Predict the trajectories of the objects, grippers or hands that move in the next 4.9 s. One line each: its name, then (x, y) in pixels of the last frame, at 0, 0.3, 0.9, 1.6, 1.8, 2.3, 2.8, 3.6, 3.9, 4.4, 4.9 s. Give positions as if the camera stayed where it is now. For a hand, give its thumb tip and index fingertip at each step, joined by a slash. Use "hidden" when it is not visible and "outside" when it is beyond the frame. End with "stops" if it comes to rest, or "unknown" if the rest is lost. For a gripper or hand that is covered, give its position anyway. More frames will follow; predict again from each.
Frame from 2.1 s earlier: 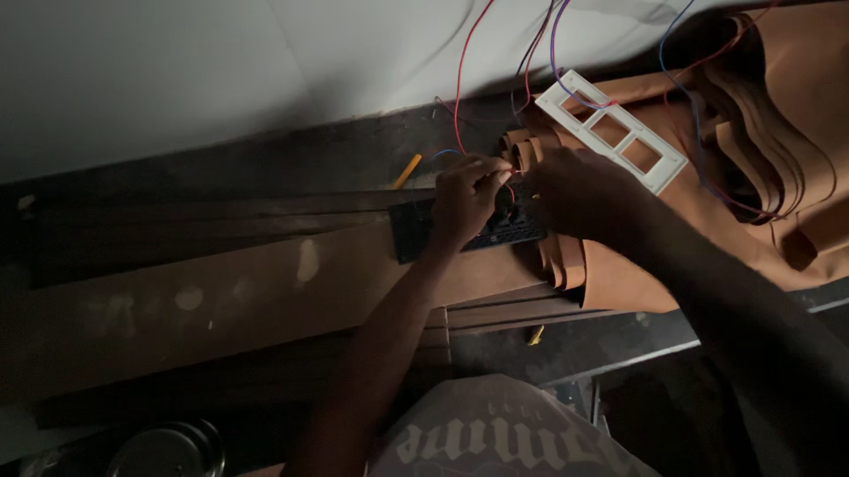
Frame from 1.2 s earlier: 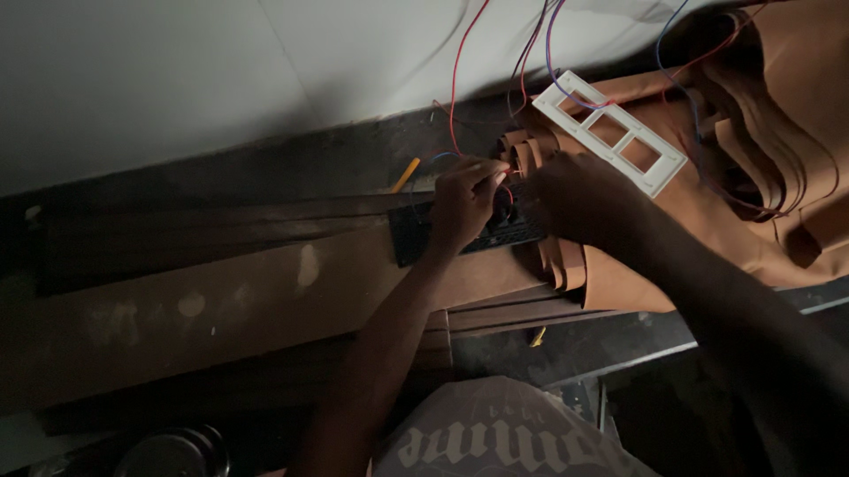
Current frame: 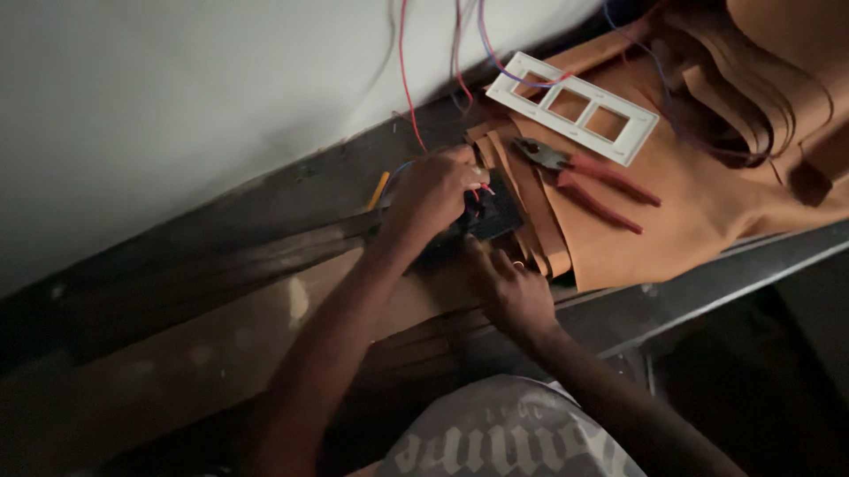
black switch panel: (454, 225) (450, 237) (446, 239) (447, 238) (449, 235) (446, 235) (440, 239) (424, 245) (432, 251) (438, 253) (439, 254)
yellow tester screwdriver: hidden hidden hidden hidden hidden hidden hidden hidden (490, 227) (495, 202) (498, 203)
long red wire: (405, 80) (415, 86) (440, 77) (442, 80) (447, 82) (446, 82) (445, 82) (445, 87) (457, 86) (458, 96) (455, 94)
left hand: (458, 187)/(483, 184) (470, 187)/(479, 187) (468, 190)/(485, 193) (485, 187)/(492, 190) (490, 191)/(498, 196) (477, 186)/(486, 188) (472, 193)/(485, 198) (459, 202)/(473, 210) (471, 205)/(473, 210) (457, 207)/(472, 207) (462, 209)/(480, 205)
right hand: (483, 285)/(472, 236) (484, 281)/(469, 241) (483, 278)/(470, 241) (480, 277)/(470, 238) (481, 279)/(471, 239) (481, 277)/(468, 237) (479, 275)/(467, 238) (482, 277)/(462, 242) (496, 247)/(490, 226) (489, 212)/(494, 197) (484, 218)/(492, 213)

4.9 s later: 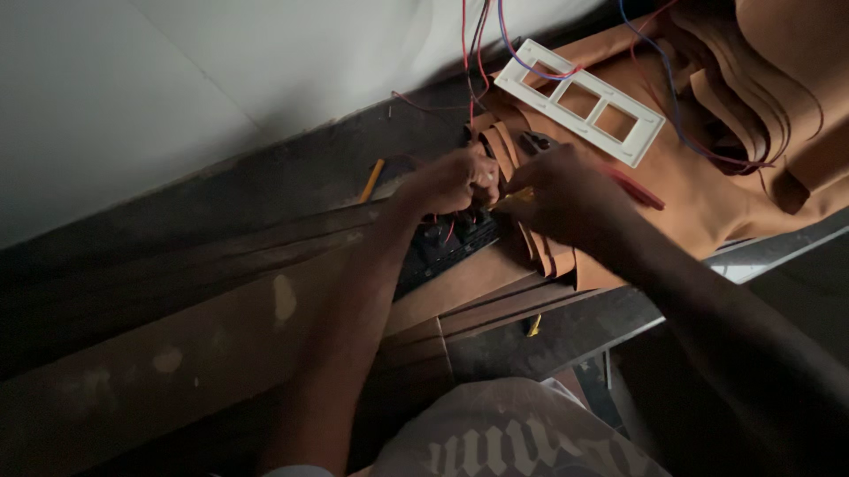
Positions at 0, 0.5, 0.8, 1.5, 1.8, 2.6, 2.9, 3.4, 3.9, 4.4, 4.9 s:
left hand: (466, 199)/(486, 196) (468, 190)/(484, 149) (465, 190)/(478, 145) (463, 195)/(485, 167) (468, 193)/(484, 155) (477, 193)/(494, 173) (479, 196)/(494, 168) (470, 194)/(476, 186) (465, 196)/(476, 184) (471, 199)/(491, 176) (491, 201)/(499, 188)
right hand: (503, 211)/(509, 206) (507, 213)/(492, 198) (498, 207)/(497, 199) (498, 206)/(499, 185) (502, 217)/(500, 206) (504, 209)/(493, 201) (497, 207)/(493, 197) (505, 213)/(507, 203) (498, 209)/(492, 202) (510, 220)/(503, 204) (513, 226)/(501, 213)

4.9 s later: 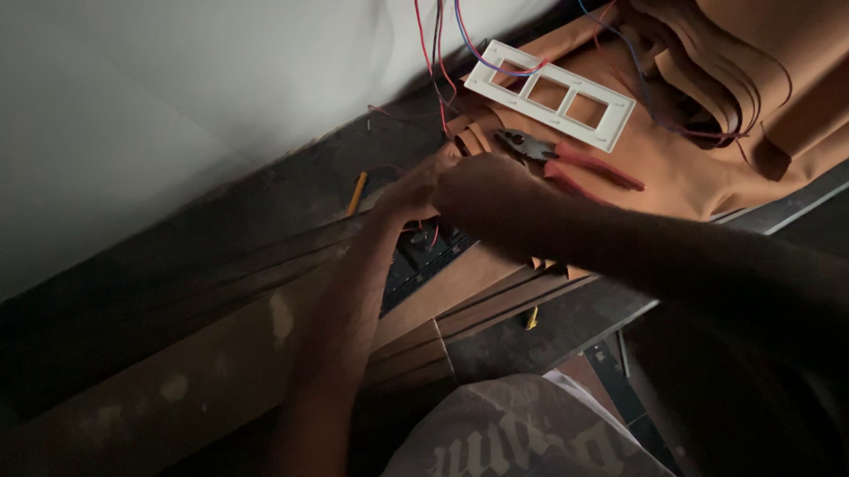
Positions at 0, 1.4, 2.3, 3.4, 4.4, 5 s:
yellow tester screwdriver: hidden hidden (474, 165) (472, 190) hidden hidden
long red wire: (432, 77) (440, 80) (352, 104) stops
left hand: (472, 200)/(479, 186) (474, 190)/(469, 171) (423, 200)/(407, 217) (411, 187)/(412, 217) stops
right hand: (489, 223)/(476, 211) (476, 217)/(477, 211) (477, 215)/(464, 211) (484, 204)/(481, 186) (479, 198)/(499, 194) (498, 206)/(494, 178)

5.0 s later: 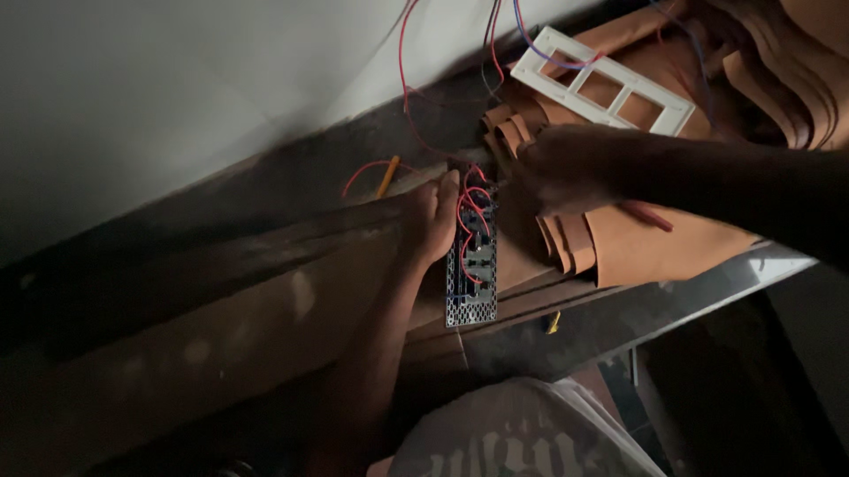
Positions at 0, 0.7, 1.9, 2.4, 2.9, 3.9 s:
black switch panel: (471, 248) (472, 249) (469, 243) (472, 251) (466, 246) (448, 265)
left hand: (452, 178)/(451, 206) (450, 180)/(447, 205) (453, 171)/(452, 193) (463, 171)/(453, 198) (461, 169)/(452, 197) (472, 176)/(479, 179)
right hand: (538, 205)/(537, 175) (545, 195)/(541, 175) (524, 182)/(538, 171) (531, 197)/(528, 180) (525, 190)/(524, 177) (521, 205)/(526, 205)

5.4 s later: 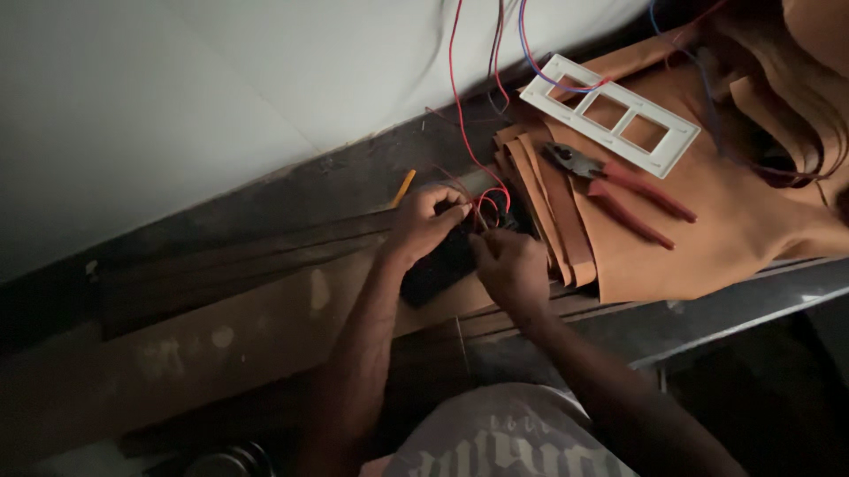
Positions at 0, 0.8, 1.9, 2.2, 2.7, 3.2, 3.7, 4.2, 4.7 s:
red-handled pliers: (602, 179) (602, 179) (602, 179) (602, 179) (602, 179) (602, 179) (614, 193) (551, 282) (502, 252)
yellow tester screwdriver: (483, 224) (487, 215) (488, 288) (497, 278) (504, 272) (511, 266) stops
short red jumper wire: (467, 205) (474, 203) (449, 256) (461, 256) (384, 263) (406, 272) (410, 264) (407, 235) (443, 243)
left hand: (466, 206)/(461, 208) (479, 202)/(477, 198) (475, 192)/(476, 184) (461, 199)/(466, 178) (376, 245)/(387, 239) (400, 258)/(391, 236) (401, 242)/(403, 226) (393, 222)/(409, 211) (439, 247)/(453, 237)
right hand: (472, 239)/(478, 238) (471, 223)/(487, 229) (486, 285)/(475, 268) (489, 280)/(473, 253) (522, 292)/(488, 258) (593, 215)/(607, 188) (598, 203)/(630, 196) (538, 283)/(521, 270) (501, 288)/(489, 274)

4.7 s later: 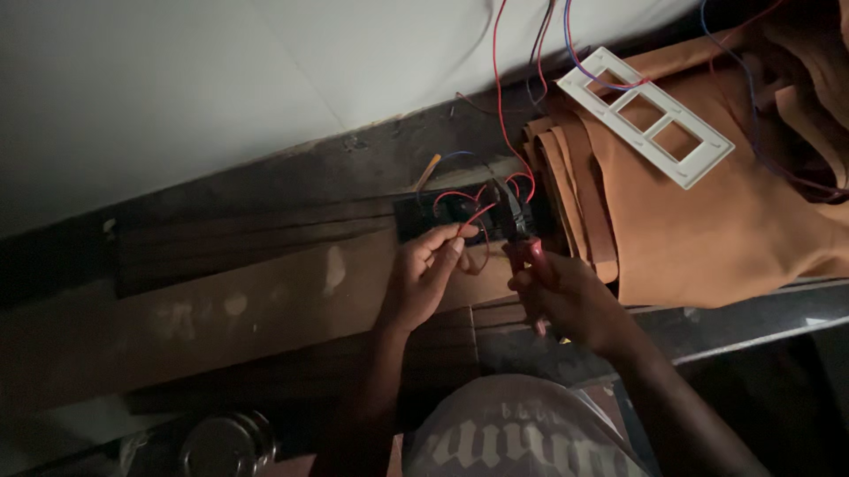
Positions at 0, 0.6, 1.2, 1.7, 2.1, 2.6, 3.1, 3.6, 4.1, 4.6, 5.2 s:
red-handled pliers: (524, 249) (534, 249) (547, 246) (552, 246) (562, 226) (630, 194) (622, 193) (613, 192) (613, 192) (620, 196) (599, 245)
long red wire: (540, 53) (540, 53) (540, 53) (540, 53) (540, 53) (540, 53) (540, 53) (559, 10) (527, 67) (491, 84) (489, 93)
short red jumper wire: (462, 236) (471, 229) (486, 213) (488, 225) (489, 221) (491, 216) (490, 236) (474, 222) hidden hidden hidden
left hand: (459, 241)/(473, 230) (488, 217)/(490, 220) (495, 208)/(497, 206) (531, 250)/(501, 240) (496, 216)/(481, 227) (479, 204)/(484, 202) (489, 232)/(488, 235) (470, 225)/(479, 213) (513, 194)/(502, 156) (508, 249)/(507, 242) (529, 228)/(536, 212)
right hand: (522, 286)/(508, 271) (536, 264)/(533, 244) (546, 268)/(554, 251) (555, 257)/(560, 261) (541, 248)/(527, 257) (612, 224)/(629, 203) (562, 160)/(570, 136) (553, 76)/(561, 68) (526, 256)/(512, 233) (607, 218)/(617, 204) (590, 292)/(572, 282)

